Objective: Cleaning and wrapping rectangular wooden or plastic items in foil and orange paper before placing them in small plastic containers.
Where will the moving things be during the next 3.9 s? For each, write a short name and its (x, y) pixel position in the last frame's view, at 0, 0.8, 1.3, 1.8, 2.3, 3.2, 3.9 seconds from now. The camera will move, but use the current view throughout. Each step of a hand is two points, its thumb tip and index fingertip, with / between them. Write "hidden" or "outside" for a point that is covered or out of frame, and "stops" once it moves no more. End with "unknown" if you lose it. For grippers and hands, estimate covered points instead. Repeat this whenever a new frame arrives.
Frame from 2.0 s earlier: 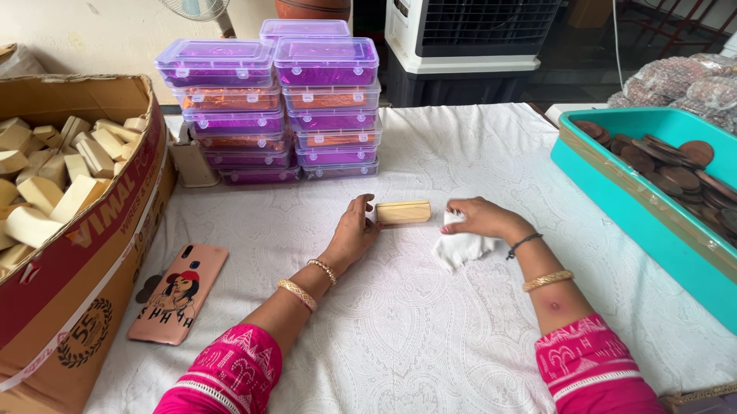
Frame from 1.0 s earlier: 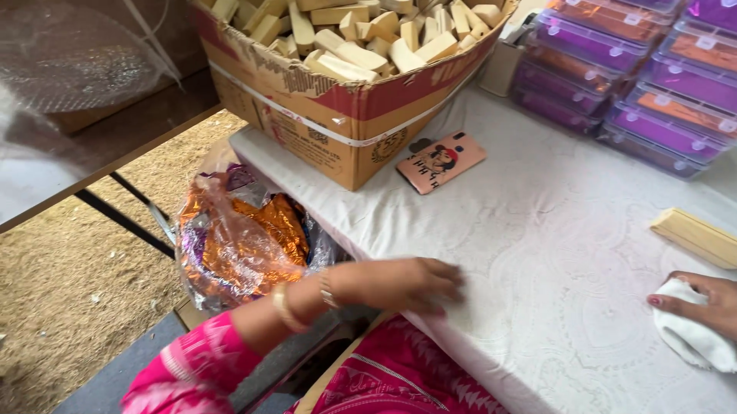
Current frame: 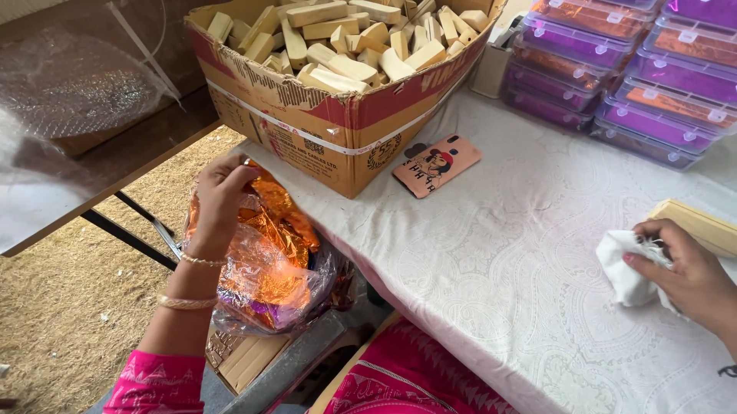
white cleaning cloth: (631, 269) (629, 276) (647, 280) (645, 264) (646, 269) (645, 273) (644, 277)
crinkled orange foil sheet: (276, 236) (276, 236) (276, 236) (276, 236) (267, 237) (185, 183) hidden
clear plastic bag of foil sheets: (265, 253) (266, 254) (266, 253) (252, 263) (265, 260) stops
left hand: (252, 170)/(249, 185) (296, 217)/(287, 213) (268, 230)/(271, 198) (199, 262)/(190, 267) (254, 275)/(258, 231) (171, 207)/(185, 203) (278, 299)/(261, 295)
right hand: (629, 259)/(633, 237) (627, 270)/(621, 250) (637, 265)/(638, 251) (630, 254)/(625, 253) (631, 255)/(628, 254) (637, 261)/(633, 256) (635, 266)/(631, 262)

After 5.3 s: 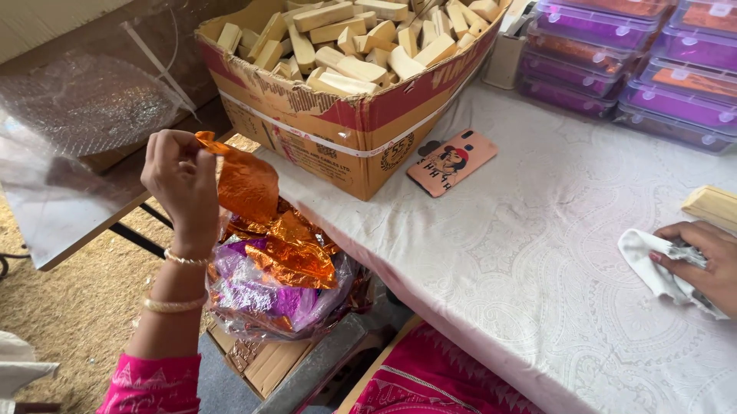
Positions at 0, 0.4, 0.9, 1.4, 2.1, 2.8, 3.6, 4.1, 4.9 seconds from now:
white cleaning cloth: (661, 267) (674, 264) hidden hidden hidden hidden (687, 279) (604, 180) (604, 180)
orange and silver foil sheet: (244, 182) (448, 171) (594, 262) (601, 274) (614, 265) (625, 270) outside (658, 290) (651, 294)
crinkled orange foil sheet: (291, 255) (291, 255) (291, 255) (273, 246) (250, 246) (281, 253) hidden hidden hidden
left hand: (198, 149)/(201, 149) (453, 200)/(459, 189) (552, 273)/(573, 253) (291, 274)/(287, 257) (237, 228)/(227, 223) (287, 230)/(275, 227) (601, 247)/(619, 247) (679, 235)/(710, 220) (668, 306)/(678, 273)
right hand: (654, 255)/(659, 241) (647, 258)/(647, 230) (614, 263)/(603, 230) (635, 251)/(640, 219) (670, 241)/(690, 211) (686, 246)/(709, 216) outside (695, 249)/(706, 220) (736, 264)/outside

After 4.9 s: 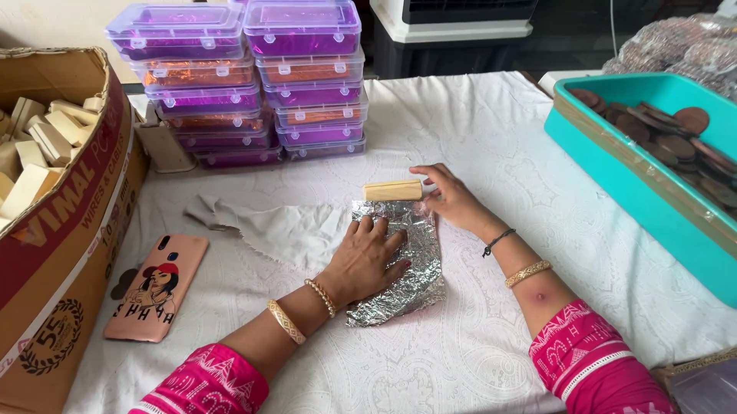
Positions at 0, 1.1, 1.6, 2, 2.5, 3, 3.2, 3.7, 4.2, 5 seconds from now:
pale grooved wooden block: (393, 191) (431, 195) (431, 200) (418, 200) (392, 227) (396, 229) (394, 233) stops
left hand: (409, 265)/(401, 235) (396, 254)/(382, 215) (395, 254)/(379, 210) (387, 247)/(372, 203) (386, 245)/(378, 209) (370, 218)/(362, 200) (359, 212)/(353, 190) (361, 204)/(357, 200) (367, 214)/(365, 209) (372, 249)/(375, 230)
right hand: (424, 204)/(411, 173) (435, 208)/(433, 186) (437, 218)/(432, 190) (424, 223)/(418, 190) (398, 249)/(387, 214) (406, 249)/(397, 218) (407, 252)/(398, 221) (410, 254)/(398, 223) (409, 254)/(398, 222) (412, 246)/(395, 208)

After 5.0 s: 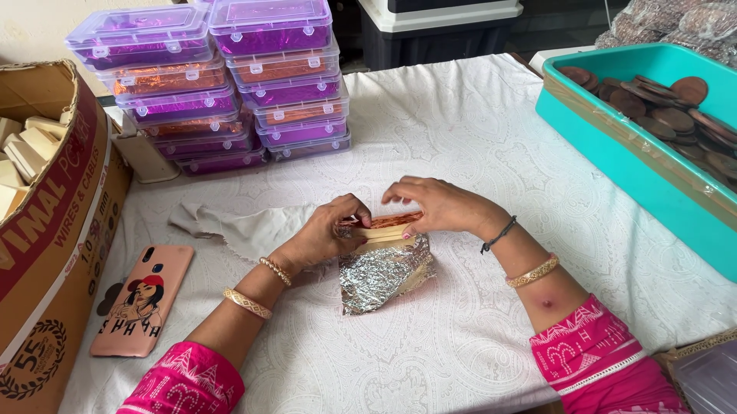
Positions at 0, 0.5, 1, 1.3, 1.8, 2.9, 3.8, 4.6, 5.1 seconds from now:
pale grooved wooden block: (386, 231) (375, 224) (369, 222) (370, 219) (384, 215) (381, 220) (392, 222) (386, 232) (378, 238)
orange and silver foil sheet: (385, 262) (377, 251) (378, 249) (378, 247) (384, 242) (380, 244) (383, 244) (382, 249) (373, 250)
left hand: (365, 246)/(366, 225) (355, 233)/(356, 225) (368, 222)/(358, 202) (371, 234)/(363, 204) (374, 236)/(365, 205) (371, 244)/(379, 208) (366, 245)/(379, 219) (360, 253)/(374, 239) (366, 260)/(380, 232)
right hand: (406, 240)/(385, 202) (395, 221)/(397, 214) (392, 228)/(395, 219) (395, 226)/(400, 218) (425, 200)/(428, 200) (395, 241)/(382, 203) (395, 235)/(389, 213) (396, 249)/(396, 229) (405, 291)/(404, 264)

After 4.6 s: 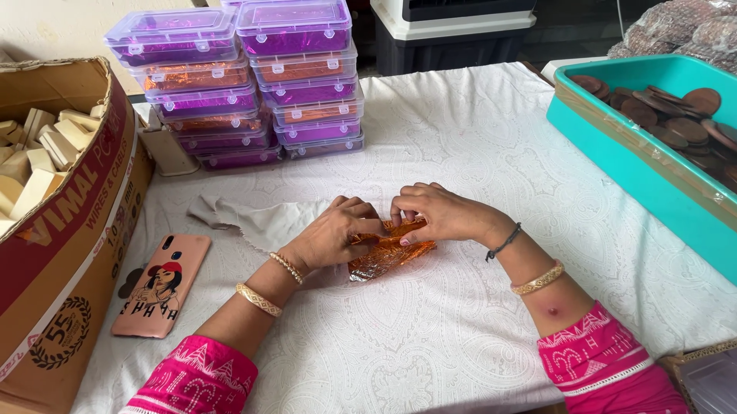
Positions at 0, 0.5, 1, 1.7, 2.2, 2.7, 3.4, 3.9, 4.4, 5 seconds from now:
pale grooved wooden block: (394, 232) (386, 238) (386, 239) (390, 238) (392, 241) (395, 241) (382, 173) (375, 162) (377, 169) (369, 177)
orange and silver foil sheet: (389, 248) (380, 249) (385, 243) (390, 239) (392, 242) (395, 241) (382, 173) (375, 162) (377, 169) (369, 177)
left hand: (368, 252)/(382, 239) (374, 259)/(388, 232) (381, 247)/(385, 236) (374, 243)/(390, 223) (380, 252)/(390, 232) (377, 258)/(381, 232) (359, 194)/(363, 170) (350, 179)/(360, 160) (349, 186)/(365, 167) (298, 161)/(297, 159)
right hand: (403, 249)/(404, 229) (411, 290)/(411, 263) (407, 243)/(417, 238) (402, 238)/(400, 225) (406, 252)/(400, 228) (419, 252)/(400, 229) (434, 201)/(422, 175) (433, 206)/(425, 186) (434, 209)/(427, 193) (437, 217)/(432, 206)

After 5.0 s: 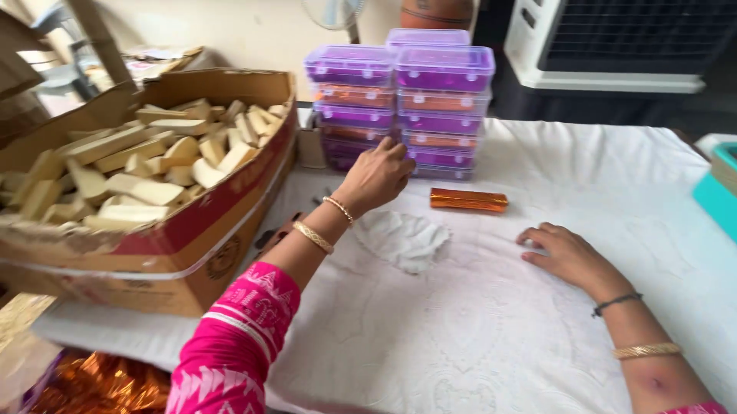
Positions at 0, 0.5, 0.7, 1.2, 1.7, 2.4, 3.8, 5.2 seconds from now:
white cleaning cloth: (401, 239) (401, 239) (401, 239) (401, 239) (401, 239) (401, 239) (397, 235) (480, 234)
pale smooth wooden block: hidden hidden hidden hidden hidden hidden (472, 259) (456, 245)
left hand: (405, 176)/(404, 173) (185, 148)/(178, 139) (182, 170)/(171, 163) (151, 133)/(139, 134) (207, 154)/(189, 166) (188, 171)/(180, 155) (394, 210)/(382, 209) (454, 255)/(448, 235)
right hand: (522, 258)/(520, 246) (519, 258)/(517, 248) (523, 260)/(521, 249) (516, 257)/(513, 248) (520, 258)/(516, 250) (513, 257)/(510, 249) (489, 234)/(486, 218) (484, 234)/(479, 222)

